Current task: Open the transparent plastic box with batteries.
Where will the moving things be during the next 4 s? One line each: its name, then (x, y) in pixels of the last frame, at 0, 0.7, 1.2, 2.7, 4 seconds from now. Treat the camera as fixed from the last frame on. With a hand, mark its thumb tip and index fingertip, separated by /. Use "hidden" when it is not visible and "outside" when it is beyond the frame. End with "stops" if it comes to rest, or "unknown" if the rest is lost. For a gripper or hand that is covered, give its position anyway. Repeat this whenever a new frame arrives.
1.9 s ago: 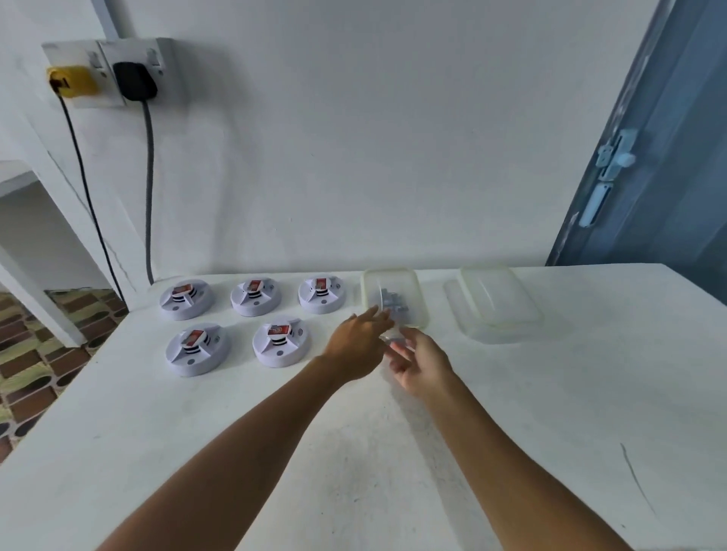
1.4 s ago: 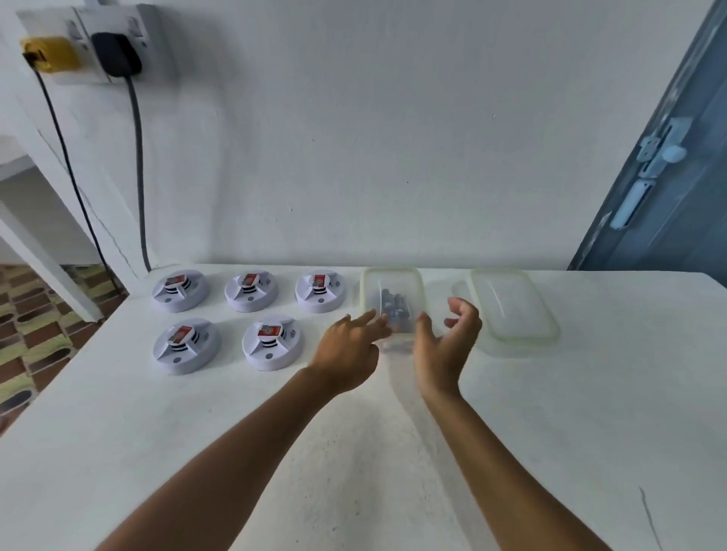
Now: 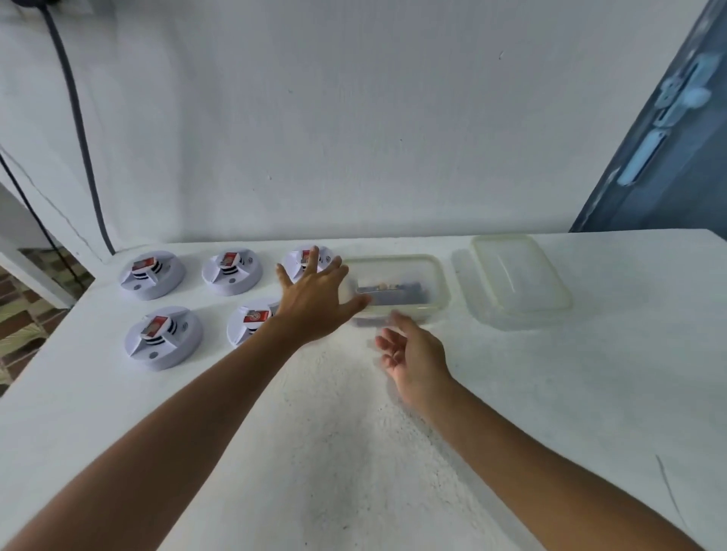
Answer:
left hand: (369, 292)/(346, 263) (367, 290)/(351, 272) (392, 325)/(384, 291) (378, 295)/(362, 263) (365, 296)/(350, 267)
right hand: (384, 315)/(382, 322) (363, 321)/(371, 333) (419, 270)/(428, 264) (357, 324)/(362, 346) (398, 314)/(417, 312)

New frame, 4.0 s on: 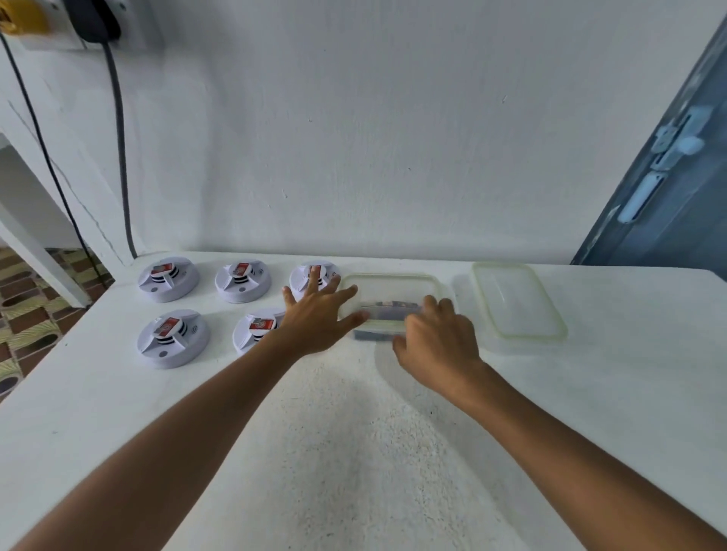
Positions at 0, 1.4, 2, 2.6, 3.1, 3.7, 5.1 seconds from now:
clear green-rimmed lid: (392, 296) (391, 298) (381, 308) (392, 312) (392, 269) (318, 248) (386, 320)
left hand: (366, 312)/(354, 284) (374, 307)/(358, 282) (362, 318)/(330, 292) (363, 312)/(349, 310) (362, 266)/(338, 259) (304, 245)/(298, 214) (348, 321)/(353, 318)
right hand: (395, 331)/(414, 330) (405, 304)/(420, 287) (411, 305)/(432, 281) (412, 313)/(434, 324) (411, 264)/(436, 277) (375, 284)/(366, 279) (392, 344)/(391, 340)

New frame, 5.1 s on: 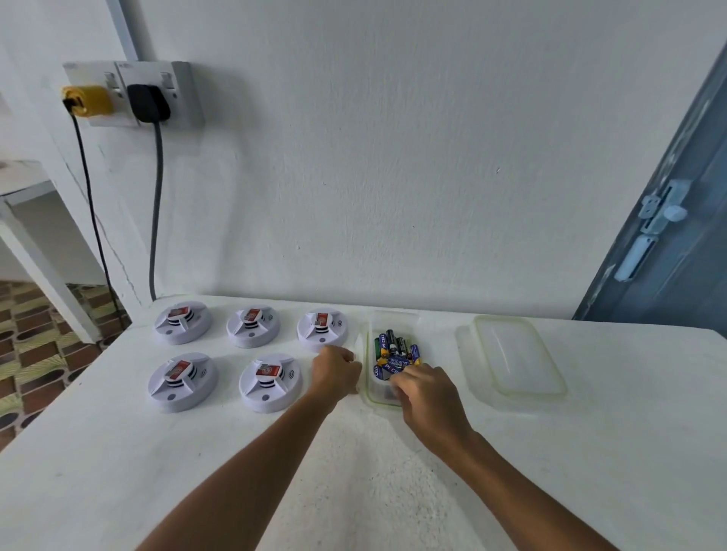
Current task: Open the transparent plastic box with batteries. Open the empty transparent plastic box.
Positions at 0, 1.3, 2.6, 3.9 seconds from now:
left hand: (352, 370)/(356, 368) (514, 347)/(515, 331) (528, 376)/(524, 356) (508, 356)/(498, 331)
right hand: (393, 395)/(393, 392) (492, 407)/(485, 415) (546, 349)/(546, 343) (524, 375)/(524, 378)

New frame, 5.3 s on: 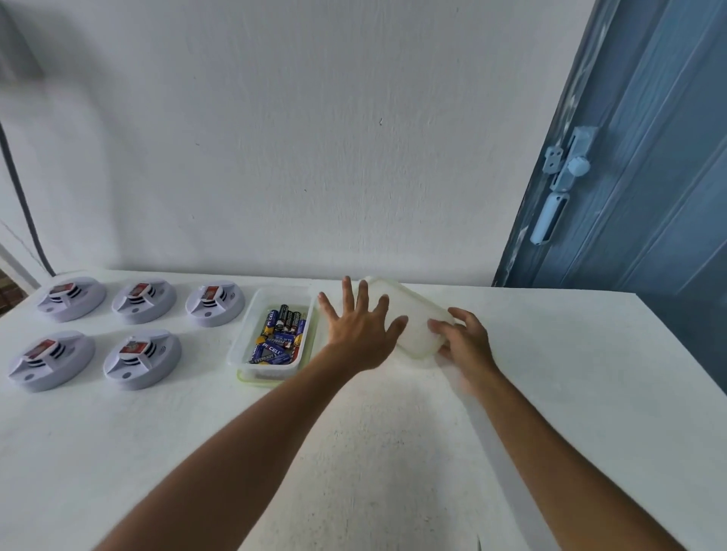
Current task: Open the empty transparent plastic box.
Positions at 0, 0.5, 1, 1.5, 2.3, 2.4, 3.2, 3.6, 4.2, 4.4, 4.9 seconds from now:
left hand: (403, 318)/(385, 292) (402, 321)/(397, 289) (403, 322)/(397, 289) (404, 322)/(396, 291) (396, 333)/(399, 310) (398, 329)/(399, 308) (394, 335)/(390, 308) (394, 335)/(390, 310) (410, 329)/(396, 300) (424, 326)/(409, 295) (423, 333)/(406, 295)
right hand: (430, 320)/(446, 308) (403, 344)/(431, 334) (392, 350)/(395, 355) (403, 342)/(413, 356) (427, 325)/(430, 329) (424, 333)/(428, 339) (404, 341)/(409, 349) (417, 339)/(444, 352) (455, 335)/(463, 314) (439, 351)/(442, 343) (441, 340)/(442, 344)

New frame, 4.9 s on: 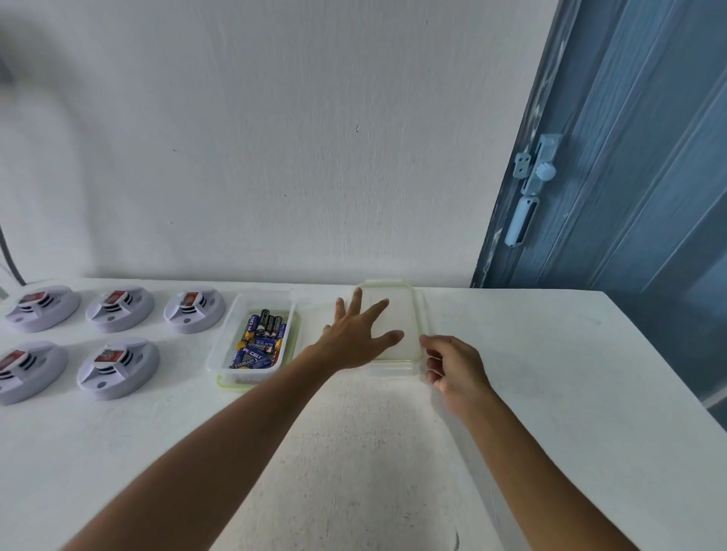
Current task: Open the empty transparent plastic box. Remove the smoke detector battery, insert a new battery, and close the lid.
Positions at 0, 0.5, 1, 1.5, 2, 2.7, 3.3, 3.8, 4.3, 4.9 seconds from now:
empty clear plastic box: (390, 333) (378, 338) (378, 338) (401, 325) (386, 308) (376, 333) (376, 336) (376, 337) (373, 345) (373, 345)
clear green-rimmed lid: (390, 322) (385, 299) (311, 251) (331, 282) (367, 335) (375, 354) stops
left hand: (402, 333)/(385, 297) (382, 295)/(371, 272) (320, 261)/(316, 240) (315, 283)/(326, 266) (331, 335)/(348, 327) (330, 341)/(337, 323) (333, 349)/(340, 337) (323, 356)/(339, 337) (315, 299)/(316, 287) (148, 387)/(151, 346)
right hand: (419, 340)/(420, 344) (418, 317)/(417, 317) (342, 291)/(332, 278) (407, 351)/(394, 351) (381, 357)/(370, 352) (409, 324)/(404, 310) (425, 366)/(414, 371) (425, 364)/(417, 366) (418, 302)/(415, 288) (120, 369)/(123, 326)

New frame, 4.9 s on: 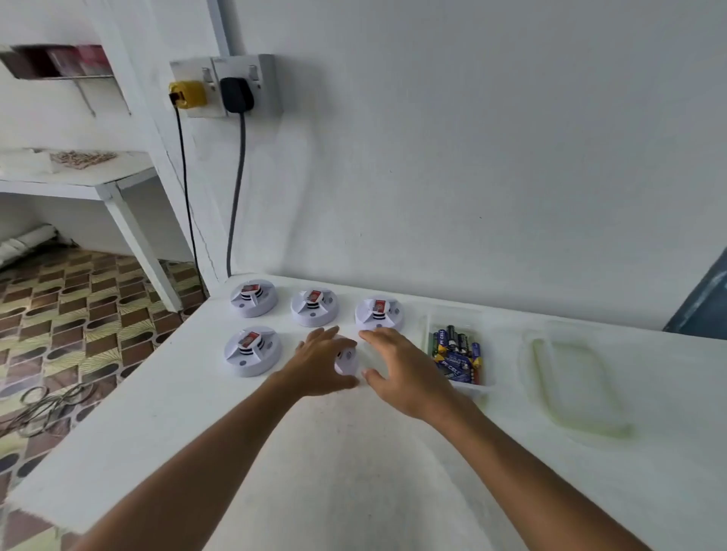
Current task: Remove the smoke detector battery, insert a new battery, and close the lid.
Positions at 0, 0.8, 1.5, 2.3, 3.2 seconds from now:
round white smoke detector: (336, 358) (322, 347) (286, 331) (524, 311) (565, 307)
white detector mounting plate: hidden (335, 345) (330, 350) (348, 372) (348, 372)
small black battery: hidden hidden (299, 340) (520, 320) (565, 348)
small black battery: hidden hidden (304, 347) (508, 330) (544, 323)
left hand: (359, 383)/(352, 344) (320, 326)/(346, 322) (278, 311)/(303, 312) (506, 283)/(515, 279) (557, 282)/(550, 276)
right hand: (363, 363)/(360, 324) (322, 363)/(349, 331) (316, 368)/(342, 346) (520, 324)/(523, 323) (571, 331)/(568, 334)

